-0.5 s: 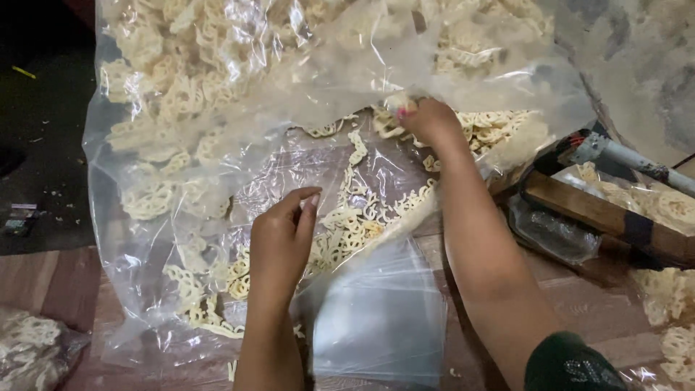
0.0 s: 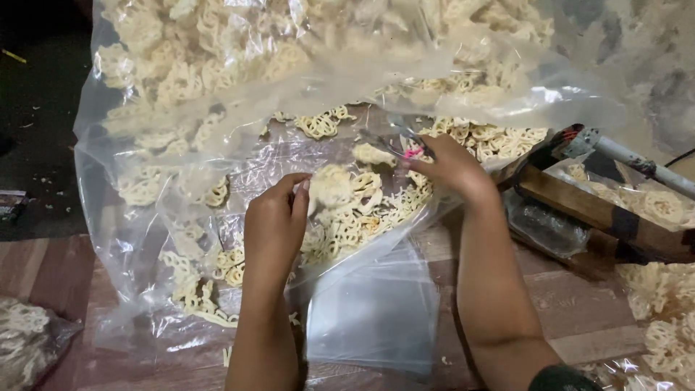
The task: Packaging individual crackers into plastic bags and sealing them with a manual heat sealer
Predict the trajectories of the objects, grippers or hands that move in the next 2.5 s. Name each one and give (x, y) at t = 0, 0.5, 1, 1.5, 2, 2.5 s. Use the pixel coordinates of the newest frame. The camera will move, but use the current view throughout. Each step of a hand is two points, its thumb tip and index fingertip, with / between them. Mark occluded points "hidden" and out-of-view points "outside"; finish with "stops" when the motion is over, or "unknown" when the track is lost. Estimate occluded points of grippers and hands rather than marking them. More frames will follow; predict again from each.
metal tongs with pink band: (400, 146) (352, 214) (393, 197) (430, 182) (418, 176) (387, 201)
small clear plastic bag: (304, 187) (286, 188) (320, 185) (310, 182) (317, 179) (316, 180)
round lattice cracker: (331, 186) (314, 206) (343, 182) hidden hidden hidden
round lattice cracker: (372, 155) (376, 165) (376, 165) (376, 165) (377, 148) (312, 180)
left hand: (304, 185)/(311, 180) (288, 183)/(291, 177) (315, 182)/(316, 165) (300, 174)/(304, 161) (312, 176)/(315, 166) (351, 189)/(353, 166)
right hand: (399, 169)/(416, 157) (364, 222)/(352, 199) (413, 216)/(405, 196) (447, 208)/(446, 172) (428, 200)/(429, 174) (405, 224)/(400, 199)

